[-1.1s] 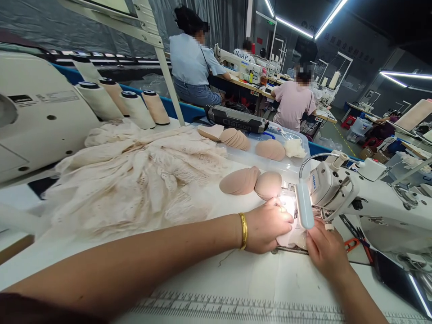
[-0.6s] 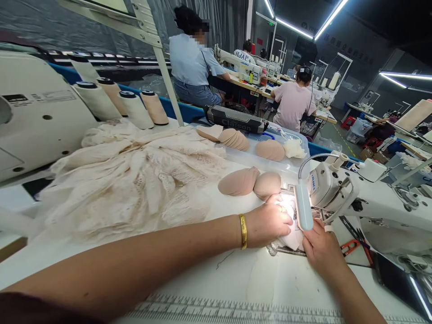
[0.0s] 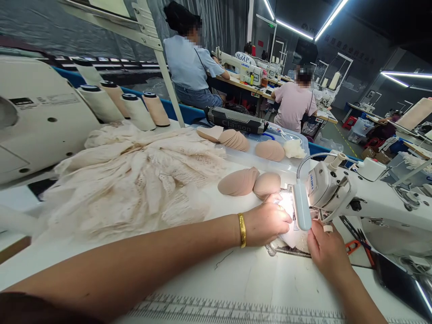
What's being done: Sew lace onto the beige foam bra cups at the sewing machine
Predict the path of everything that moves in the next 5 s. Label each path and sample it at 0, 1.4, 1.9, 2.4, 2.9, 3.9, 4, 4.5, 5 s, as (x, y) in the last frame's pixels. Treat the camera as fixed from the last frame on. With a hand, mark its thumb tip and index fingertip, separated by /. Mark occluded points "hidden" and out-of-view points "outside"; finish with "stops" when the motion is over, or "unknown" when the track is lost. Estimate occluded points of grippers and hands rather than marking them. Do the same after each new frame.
lace-covered beige foam bra cup: (292, 229) (285, 211) (287, 201) (281, 205) stops
sheer cream lace piece: hidden hidden hidden (179, 220) (190, 252) (178, 274) (201, 283) (206, 290) (243, 251)
left hand: (277, 228)/(284, 234) (284, 237)/(278, 242) (285, 219)/(282, 223) (234, 287)/(244, 274) (181, 231)/(185, 238) (182, 225)/(216, 229) (179, 237)/(227, 243) (205, 268)/(220, 253) unknown
right hand: (312, 231)/(304, 224) (304, 239)/(295, 240) (303, 233)/(295, 227) (301, 240)/(296, 232) (275, 274)/(268, 257) (229, 290)/(231, 251) (236, 273)/(235, 255) (250, 268)/(246, 263) (271, 240)/(272, 250)

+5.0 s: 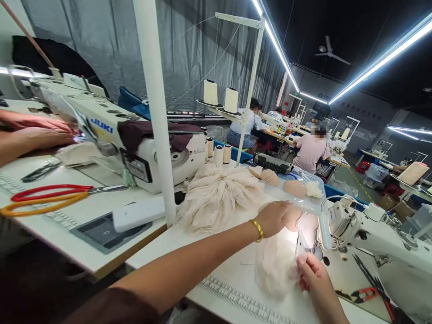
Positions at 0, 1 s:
sheer cream lace piece: (277, 265) (287, 273)

